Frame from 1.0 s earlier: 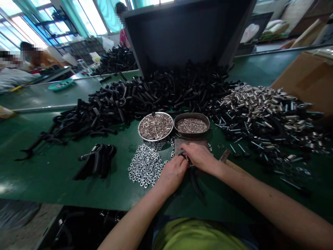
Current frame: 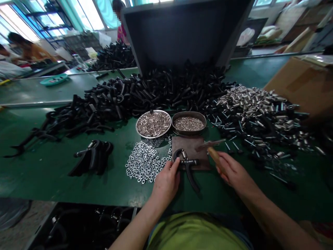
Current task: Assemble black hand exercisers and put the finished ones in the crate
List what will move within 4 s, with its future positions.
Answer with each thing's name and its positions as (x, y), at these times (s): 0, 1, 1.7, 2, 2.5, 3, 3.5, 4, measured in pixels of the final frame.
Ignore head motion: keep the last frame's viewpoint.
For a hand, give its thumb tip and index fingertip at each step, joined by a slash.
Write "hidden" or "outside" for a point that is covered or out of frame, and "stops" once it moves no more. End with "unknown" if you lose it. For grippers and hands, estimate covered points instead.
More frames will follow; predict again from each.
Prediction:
assembled black hand exerciser: (186, 166) (184, 161) (188, 161) (188, 161) (188, 161) (188, 161) (189, 162) (191, 162)
wooden-handled hammer: (226, 169) (248, 169) (242, 164) stops
left hand: (176, 173)/(180, 159) (188, 167)/(187, 160) (183, 139)/(185, 135) (185, 127)/(184, 125) (185, 129)/(185, 127) (184, 128)/(184, 127) (182, 152)/(181, 153) (189, 158)/(188, 158)
right hand: (215, 159)/(208, 157) (218, 148)/(215, 145) (191, 128)/(190, 127) (191, 127)/(191, 127) (198, 130)/(194, 128) (192, 147)/(192, 149) (191, 147)/(191, 147) (226, 163)/(226, 159)

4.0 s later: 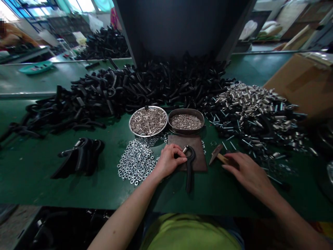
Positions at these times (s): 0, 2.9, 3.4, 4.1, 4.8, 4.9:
assembled black hand exerciser: (187, 162) (91, 155) stops
wooden-handled hammer: (241, 170) (240, 174) (241, 171) (245, 178) stops
black exerciser handle with slotted head: hidden hidden (173, 100) (168, 152) (159, 161) (160, 160)
silver coil spring: hidden hidden hidden hidden (211, 155) (204, 162)
left hand: (185, 159)/(185, 159) (122, 118)/(123, 117) (171, 105)/(171, 102) (168, 147)/(171, 146) (153, 162)/(159, 159) (154, 161)/(159, 159)
right hand: (223, 164)/(223, 159) (228, 166)/(222, 160) (226, 149)/(218, 147) (234, 108)/(234, 113) (208, 157)/(204, 152) (202, 164)/(199, 160)

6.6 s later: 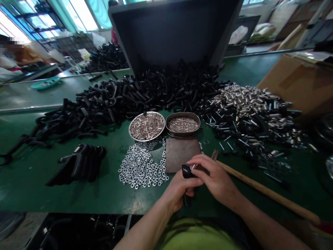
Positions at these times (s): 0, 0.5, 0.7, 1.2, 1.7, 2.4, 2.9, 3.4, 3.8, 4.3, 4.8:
black exerciser handle with slotted head: (186, 183) (186, 180) (181, 173) (187, 177) (179, 175) (179, 173) (177, 165) (175, 160) (178, 161) stops
silver coil spring: (195, 167) (196, 168) (186, 157) (181, 155) (176, 153) (175, 154) (179, 148) (175, 149) hidden hidden hidden
adjusting screw with black knob: hidden hidden hidden hidden (217, 147) (193, 167) (188, 162) (181, 161) (183, 164) (183, 163) hidden
left hand: (204, 181)/(196, 176) (198, 182)/(195, 178) (185, 161)/(190, 169) (193, 166)/(194, 175) (175, 155)/(182, 164) (178, 160)/(181, 165) (184, 160)/(172, 155) (183, 162)/(172, 156) (183, 165)/(175, 156) stops
right hand: (194, 168)/(188, 167) (208, 143)/(208, 144) (201, 146)/(200, 148) (194, 163)/(190, 166) (220, 153)/(215, 149) (189, 168)/(186, 159) (191, 158)/(188, 159) (168, 130)/(168, 133) (152, 126)/(153, 128) (175, 145)/(176, 147) (176, 152)/(178, 155)

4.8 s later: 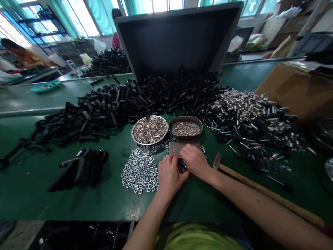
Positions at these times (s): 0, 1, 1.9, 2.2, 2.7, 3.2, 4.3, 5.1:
wooden-handled hammer: (243, 180) (243, 180) (243, 180) (243, 180) (246, 181) (224, 173) (238, 172) (238, 172)
silver coil spring: hidden (184, 154) hidden hidden (195, 159) hidden (191, 148) (178, 148)
adjusting screw with black knob: hidden hidden hidden hidden (191, 172) hidden (194, 162) (190, 159)
left hand: (186, 171)/(180, 161) (188, 162)/(179, 153) (188, 162)/(189, 158) (193, 176)/(191, 157) (191, 177)/(186, 162) (192, 177)/(186, 163) (193, 165)/(183, 157) (184, 164)/(178, 158)
right hand: (180, 156)/(181, 159) (185, 129)/(184, 129) (191, 160)/(187, 157) (194, 161)/(192, 163) (235, 178)/(237, 175) (214, 168)/(203, 160) (210, 169)/(209, 155) (188, 150)/(187, 155)

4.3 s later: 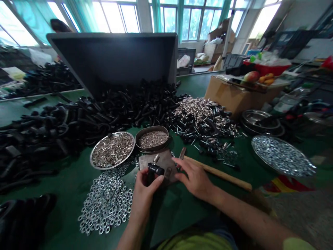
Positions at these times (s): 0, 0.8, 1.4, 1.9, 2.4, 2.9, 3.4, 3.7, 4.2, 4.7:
black exerciser handle with slotted head: (151, 174) (148, 179) (149, 175) (168, 179) (165, 176) (161, 195) (168, 202) (163, 202) (166, 205) (171, 205)
silver coil spring: (157, 158) (145, 161) (148, 157) (164, 158) (160, 157) (155, 163) (158, 168) (156, 170) (159, 176) (162, 181)
adjusting screw with black knob: (161, 172) (159, 169) (160, 164) hidden hidden hidden (175, 182) (169, 179) hidden hidden
black hooked exerciser handle: hidden hidden hidden hidden (82, 150) (140, 179) (147, 183) (145, 184) (148, 193) (154, 193)
left hand: (160, 175)/(151, 169) (151, 177)/(146, 172) (152, 173)/(150, 167) (70, 140)/(60, 135) (74, 148)/(75, 141) (154, 185)/(145, 170) (164, 192)/(145, 172) (160, 183)/(147, 167) (163, 194)/(146, 172) (167, 199)/(156, 173)
right hand: (176, 173)/(173, 160) (154, 160)/(155, 166) (150, 164)/(151, 161) (162, 165)/(160, 167) (159, 162)/(157, 165) (159, 173)/(154, 176) (158, 179)/(158, 183) (160, 185)/(158, 178) (152, 181)/(160, 184) (158, 183)/(160, 182)

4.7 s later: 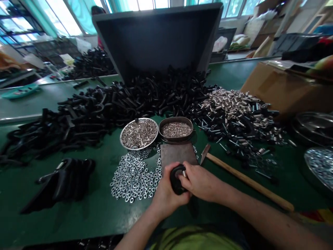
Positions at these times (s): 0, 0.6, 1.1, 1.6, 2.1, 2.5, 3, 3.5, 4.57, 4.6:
wooden-handled hammer: (232, 170) (232, 170) (232, 170) (232, 170) (232, 170) (232, 170) (232, 170) (232, 170) (210, 166) (207, 167)
black exerciser handle with slotted head: (191, 199) (181, 186) stops
silver coil spring: (184, 174) (174, 163) stops
black hooked exerciser handle: (176, 183) (166, 179) (166, 179) (166, 179) (168, 165) (167, 166) (167, 170) stops
left hand: (189, 192)/(179, 164) (141, 137)/(140, 137) (141, 136)/(141, 135) (171, 168)/(171, 171) (170, 175)/(174, 173) (168, 179)/(173, 168) (165, 184)/(173, 168) stops
right hand: (181, 174)/(182, 174) (148, 132)/(147, 135) (147, 134)/(146, 135) (153, 131)/(149, 131) (176, 154)/(172, 154) (172, 155)/(168, 154) (184, 158)/(182, 154) (182, 165)/(171, 156) (200, 161)/(190, 150) (197, 162)/(186, 151)

